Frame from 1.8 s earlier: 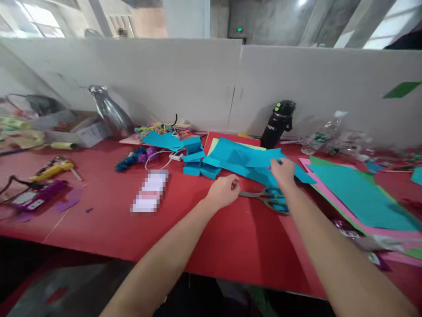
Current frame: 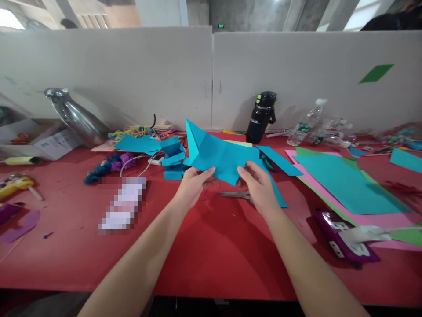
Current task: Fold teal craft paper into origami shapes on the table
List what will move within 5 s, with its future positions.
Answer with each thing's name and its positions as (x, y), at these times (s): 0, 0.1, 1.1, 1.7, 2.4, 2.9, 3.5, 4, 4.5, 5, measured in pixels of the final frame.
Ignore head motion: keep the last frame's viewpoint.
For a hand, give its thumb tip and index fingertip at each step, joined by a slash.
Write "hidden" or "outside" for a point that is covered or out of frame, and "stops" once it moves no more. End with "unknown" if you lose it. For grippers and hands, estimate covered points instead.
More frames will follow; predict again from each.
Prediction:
creased teal origami paper: (221, 157) (220, 156) (216, 158) (217, 161) (226, 170) (229, 169) (229, 169) (236, 165) (222, 173) (214, 179)
left hand: (218, 167)/(219, 167) (218, 168)/(218, 166) (218, 171)/(211, 177) (215, 175)/(206, 177) (218, 187)/(221, 176) (216, 169)/(221, 177) (223, 183)/(220, 177) (218, 165)/(222, 173) (218, 177)/(213, 168) (212, 179)/(212, 171)
right hand: (239, 167)/(240, 173) (243, 165)/(244, 157) (244, 167)/(246, 162) (240, 173)/(236, 166) (238, 175)/(243, 179) (238, 173)/(245, 178) (240, 169)/(243, 175) (245, 167)/(247, 169) (234, 174)/(236, 175) (227, 180)/(225, 181)

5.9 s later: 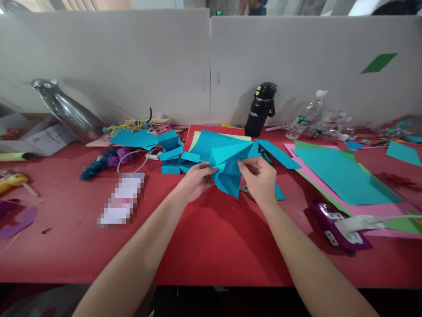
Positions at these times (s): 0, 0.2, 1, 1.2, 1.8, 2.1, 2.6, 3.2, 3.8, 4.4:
creased teal origami paper: (228, 166) (230, 167) (228, 169) (227, 174) (223, 172) (222, 173) (220, 170) (223, 167) (223, 168) (222, 182)
left hand: (219, 167)/(215, 165) (221, 168)/(217, 163) (220, 163)/(223, 167) (226, 174)/(225, 169) (218, 164)/(217, 161) (225, 171)/(223, 164) (225, 171)/(220, 163) (222, 166)/(220, 163) (223, 167)/(221, 161) unknown
right hand: (240, 162)/(243, 164) (241, 161)/(244, 162) (238, 162)/(244, 156) (239, 162)/(243, 157) (232, 168)/(232, 162) (232, 168)/(231, 163) (228, 169)/(230, 163) (232, 166)/(231, 176) (233, 165)/(232, 175) (231, 176)/(235, 184)

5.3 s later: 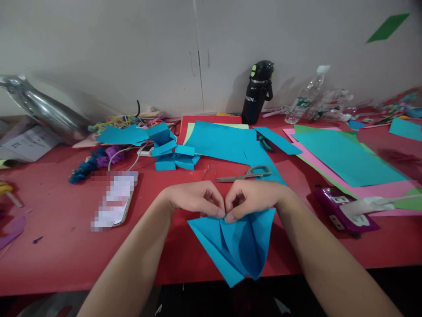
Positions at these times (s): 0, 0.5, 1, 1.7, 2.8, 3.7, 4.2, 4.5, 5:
creased teal origami paper: (236, 241) (217, 157) (223, 163) (221, 158) (222, 156) (218, 155) (219, 160) (224, 166) (226, 167)
left hand: (224, 217)/(226, 224) (201, 159)/(201, 164) (207, 164)/(207, 173) (206, 163)/(204, 173) (212, 164)/(213, 170) (204, 159)/(200, 171) (207, 161)/(205, 170) (211, 165)/(207, 176) (212, 166)/(211, 175)
right hand: (228, 224)/(231, 222) (245, 150)/(233, 141) unknown

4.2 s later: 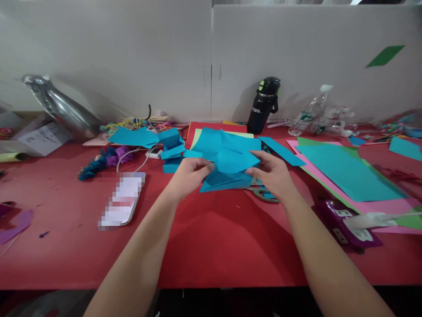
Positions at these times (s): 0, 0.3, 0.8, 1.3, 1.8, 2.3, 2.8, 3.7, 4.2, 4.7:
creased teal origami paper: (228, 166) (233, 172) (235, 173) (232, 171) (233, 171) (231, 169) (233, 168) (233, 169) (233, 170) (225, 183)
right hand: (243, 170)/(244, 152) (237, 178)/(241, 153) (240, 165)/(244, 157) (246, 165)/(248, 156) (248, 159)/(249, 156) (254, 156)/(250, 154) (253, 156)/(251, 154) (253, 155)/(252, 158) (254, 155)/(250, 156) (242, 163)/(237, 164)

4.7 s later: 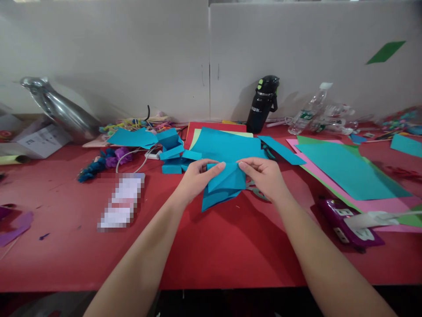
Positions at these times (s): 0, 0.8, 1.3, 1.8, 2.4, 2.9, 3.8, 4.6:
creased teal origami paper: (224, 183) (224, 190) (224, 192) (224, 193) (223, 194) (222, 196) (221, 198) (225, 192)
right hand: (240, 163)/(236, 164) (237, 164)/(241, 178) (230, 179)/(234, 183) (230, 183)/(228, 174) (229, 181)/(229, 178) (228, 183)/(227, 181) (229, 182)/(229, 183) (231, 178)/(232, 179)

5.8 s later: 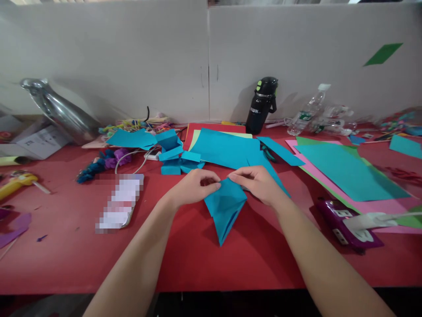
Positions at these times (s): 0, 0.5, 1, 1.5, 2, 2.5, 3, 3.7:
creased teal origami paper: (225, 206) (219, 211) (222, 208) (236, 191) (227, 174) (221, 174) (219, 175) (222, 173)
left hand: (222, 184)/(221, 190) (224, 182)/(223, 186) (222, 180)/(222, 185) (218, 179)/(217, 182) (223, 182)/(224, 166) (216, 174)/(214, 159) (214, 173)/(216, 167) (214, 178)/(217, 168)
right hand: (228, 177)/(228, 182) (225, 179)/(225, 183) (226, 177)/(226, 181) (243, 164)/(244, 167) (245, 158)/(245, 155) (226, 183)/(230, 157) (229, 175)/(227, 160) (232, 177)/(234, 160)

